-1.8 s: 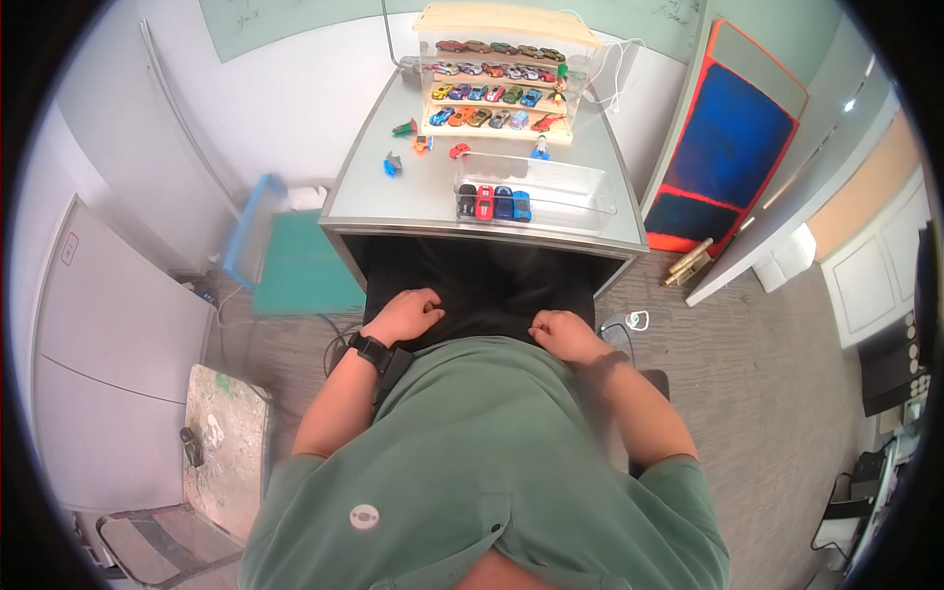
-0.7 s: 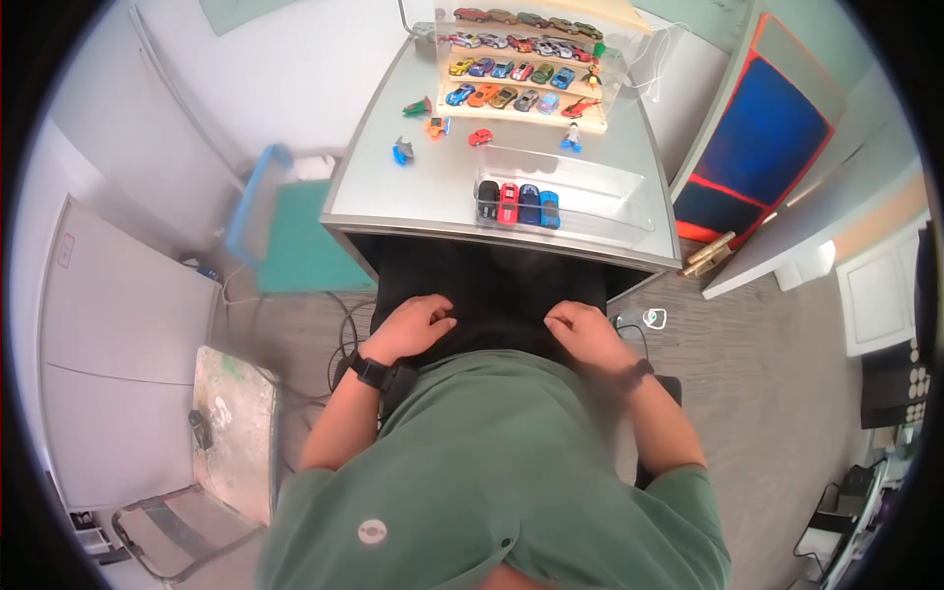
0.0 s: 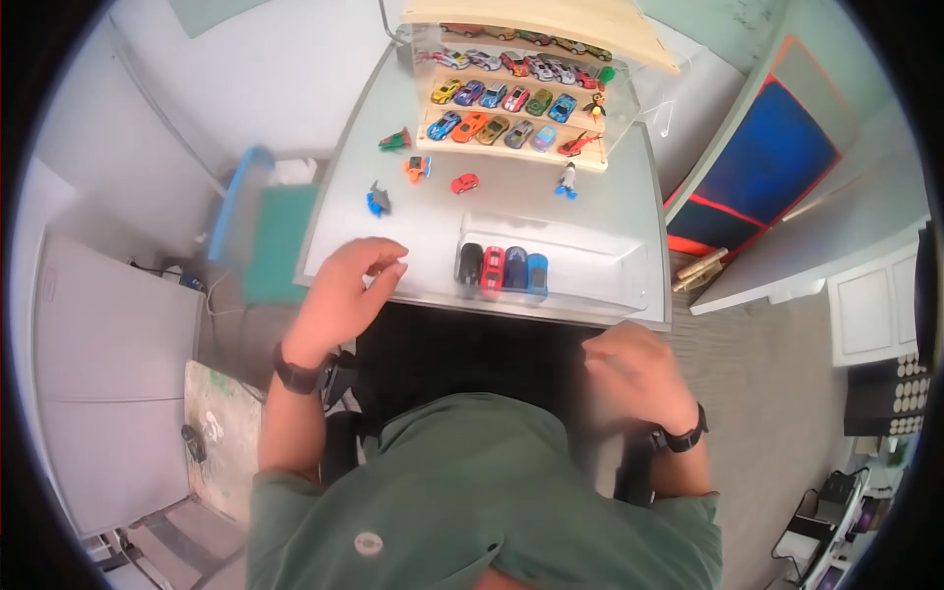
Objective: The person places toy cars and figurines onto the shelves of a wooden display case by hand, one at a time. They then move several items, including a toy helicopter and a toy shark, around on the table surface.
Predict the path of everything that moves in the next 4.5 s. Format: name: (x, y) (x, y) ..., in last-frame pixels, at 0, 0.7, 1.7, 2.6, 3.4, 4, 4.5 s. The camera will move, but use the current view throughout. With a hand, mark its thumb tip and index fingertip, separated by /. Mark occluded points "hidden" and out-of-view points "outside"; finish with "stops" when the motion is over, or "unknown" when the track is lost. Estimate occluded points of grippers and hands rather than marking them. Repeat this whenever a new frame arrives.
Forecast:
small red toy car: (465, 183) (465, 183) (475, 179) (485, 181) (585, 118) stops
gray and white shark figurine with blue shoes: (566, 180) (566, 180) (570, 184) (609, 211) stops
left hand: (397, 269)/(399, 252) (452, 196)/(474, 175) (472, 192)/(480, 171) (479, 192)/(485, 174) (586, 129)/(583, 111) stops
right hand: (590, 362)/(591, 347) (616, 198)/(605, 189) (583, 198)/(567, 179) (623, 214)/(611, 206) (634, 223)/(619, 200) stops

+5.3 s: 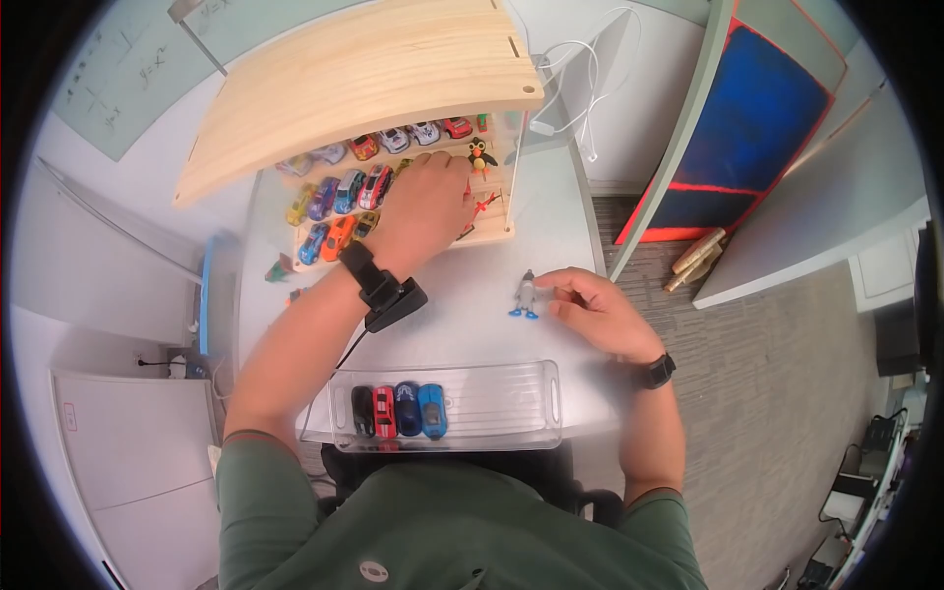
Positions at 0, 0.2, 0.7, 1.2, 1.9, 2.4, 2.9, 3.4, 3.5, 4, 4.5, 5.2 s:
small red toy car: (468, 189) (469, 194) (327, 249) (316, 330) (335, 314) (334, 296) stops
orange figurine with blue shoes: (292, 301) (292, 301) (292, 301) (292, 301) (292, 301) (292, 301) (292, 301) (296, 300) (295, 299) (292, 283) stops
left hand: (464, 193)/(458, 181) (465, 196)/(459, 183) (328, 268)/(330, 227) (312, 351)/(313, 319) (333, 325)/(325, 313) (333, 303)/(322, 303) (280, 333)/(266, 309) (295, 309)/(289, 292) (293, 306)/(290, 288) (292, 294)/(289, 270) (292, 292)/(286, 271) (287, 302)/(274, 271)
right hand: (551, 310)/(536, 288) (551, 310)/(536, 287) (550, 309)/(536, 285) (549, 296)/(535, 278) (551, 285)/(542, 270) stops

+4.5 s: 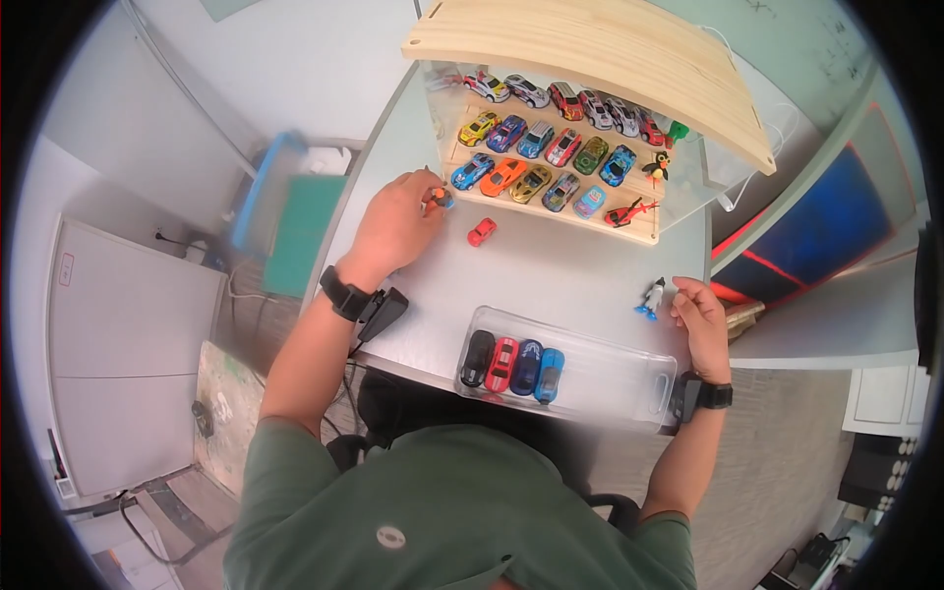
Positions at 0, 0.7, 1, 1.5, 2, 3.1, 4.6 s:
left hand: (435, 210)/(435, 187) (426, 218)/(424, 181) (411, 227)/(405, 194) (431, 203)/(425, 192) (433, 203)/(424, 190) (416, 214)/(406, 199) (388, 262)/(386, 243)

